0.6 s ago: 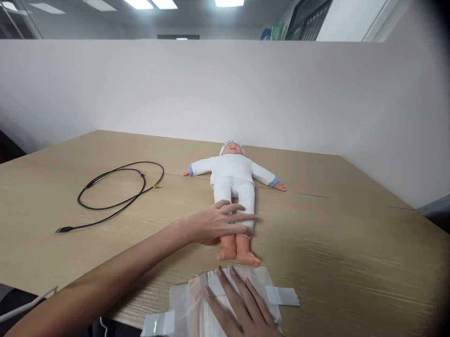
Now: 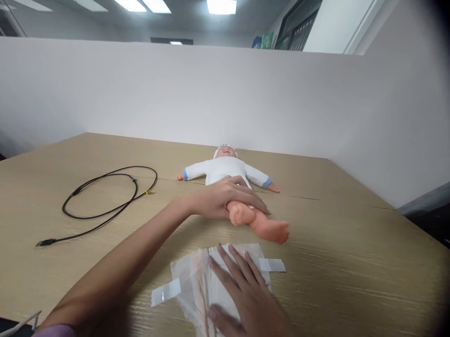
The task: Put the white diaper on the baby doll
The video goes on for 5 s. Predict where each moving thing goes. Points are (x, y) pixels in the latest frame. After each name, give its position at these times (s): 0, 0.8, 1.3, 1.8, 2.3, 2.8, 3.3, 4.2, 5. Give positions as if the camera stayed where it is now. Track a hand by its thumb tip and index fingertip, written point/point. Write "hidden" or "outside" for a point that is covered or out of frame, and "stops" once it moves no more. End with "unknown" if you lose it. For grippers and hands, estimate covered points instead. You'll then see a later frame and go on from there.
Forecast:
white diaper: (221, 295) (219, 230) (218, 227) (217, 224) (222, 225) (222, 225) (222, 225) (220, 226) (224, 222)
baby doll in white outfit: (227, 180) (220, 174) (219, 173) (218, 172) (221, 173) (227, 179) (226, 185) (225, 197) (225, 197)
left hand: (250, 215)/(269, 218) (230, 185)/(251, 175) (227, 186)/(246, 179) (230, 188)/(251, 177) (231, 192)/(247, 179) (238, 214)/(253, 196) (196, 237)/(209, 232) (200, 260)/(211, 244) (212, 203)/(216, 205)
right hand: (211, 305)/(207, 258) (206, 201)/(207, 190) unknown

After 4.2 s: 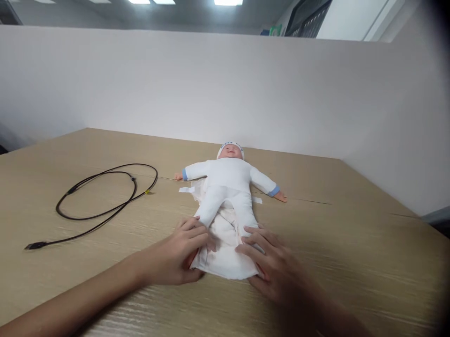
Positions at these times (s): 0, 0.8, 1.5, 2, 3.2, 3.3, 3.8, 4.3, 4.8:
white diaper: (225, 234) (230, 231) (228, 205) (229, 212) (230, 217) (227, 219) (228, 223) stops
left hand: (201, 272)/(214, 254) (217, 210)/(221, 212) (224, 173)/(214, 186) (222, 176)/(210, 186) (265, 204)/(260, 198) (263, 206)/(259, 199) (259, 214)/(255, 201) (258, 222)/(258, 200) (260, 221)/(262, 188)
right hand: (248, 271)/(237, 257) (260, 226)/(255, 231) (244, 181)/(238, 183) (259, 193)/(256, 194) (255, 220)/(267, 225) (256, 222)/(269, 229) (276, 213)/(286, 223) (261, 196)/(268, 206) (251, 191)/(254, 204)

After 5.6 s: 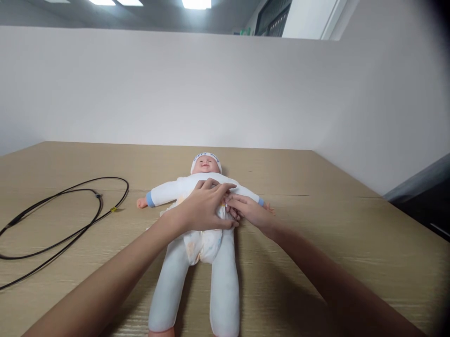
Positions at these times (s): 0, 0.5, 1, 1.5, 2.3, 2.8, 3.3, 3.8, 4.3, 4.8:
white diaper: (203, 235) (203, 231) (203, 231) (203, 228) (204, 223) (204, 221) (201, 225) stops
left hand: (234, 223)/(237, 189) (225, 208)/(236, 194) (225, 202)/(233, 199) (218, 195)/(234, 186) (167, 218)/(158, 217) (162, 204)/(155, 219) (156, 199)/(157, 212) (159, 200)/(159, 213) (192, 187)/(183, 203) (193, 193)/(183, 206)
right hand: (222, 195)/(229, 209) (229, 194)/(236, 208) (223, 207)/(233, 212) (221, 208)/(234, 211) (174, 205)/(174, 194) (182, 197)/(173, 205) (177, 210)/(185, 219) (186, 195)/(178, 200) (200, 195)/(189, 191) (200, 195)/(190, 192)

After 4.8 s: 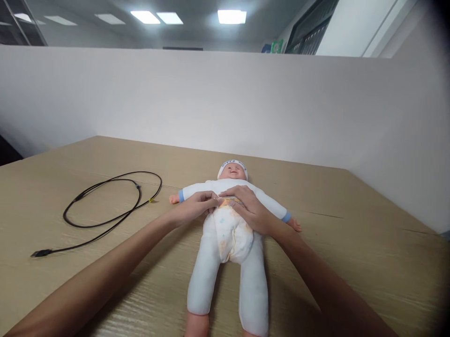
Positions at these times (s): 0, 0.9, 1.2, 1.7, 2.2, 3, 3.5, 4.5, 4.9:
left hand: (226, 199)/(215, 209) (229, 204)/(210, 202) (220, 199)/(213, 194) (214, 199)/(207, 212) (216, 200)/(209, 210) (222, 203)/(212, 205) (219, 200)/(212, 207) (232, 254)/(214, 251) (230, 250)/(220, 252)
right hand: (231, 201)/(221, 197) (230, 202)/(220, 197) (237, 196)/(230, 188) (254, 207)/(255, 212) (259, 206)/(260, 215) (262, 200)/(264, 201) (223, 201)/(233, 202) (259, 277)/(256, 260) (239, 252)/(243, 259)

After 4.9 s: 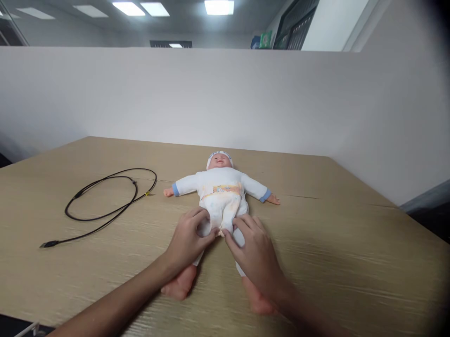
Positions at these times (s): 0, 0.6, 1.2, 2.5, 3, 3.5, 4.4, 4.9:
left hand: (219, 228)/(210, 230) (218, 232)/(210, 224) (221, 227)/(220, 216) (217, 219)/(219, 219) (214, 218)/(215, 218) (214, 218)/(215, 218) (217, 223)/(216, 220) (218, 230)/(217, 225)
right hand: (227, 228)/(231, 234) (230, 234)/(237, 224) (231, 231)/(235, 225) (230, 223)/(247, 240) (234, 225)/(242, 227) (232, 226)/(238, 235) (231, 226)/(241, 233) (229, 239)/(231, 234)

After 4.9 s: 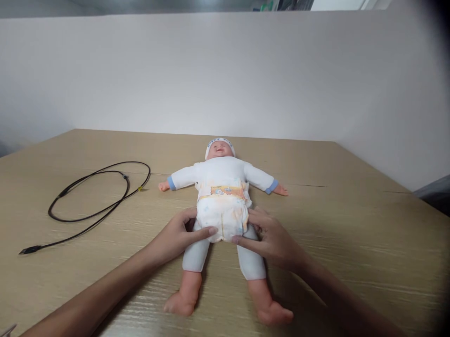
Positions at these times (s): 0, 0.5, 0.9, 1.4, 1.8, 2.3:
left hand: (219, 229)/(217, 222) (215, 244)/(215, 221) (208, 242)/(218, 227) (209, 242)/(217, 222) (212, 243)/(222, 220) (222, 239)/(221, 227)
right hand: (232, 237)/(233, 231) (236, 236)/(238, 230) (232, 246)/(228, 223) (235, 243)/(234, 233) (238, 240)/(241, 234) (232, 239)/(235, 234)

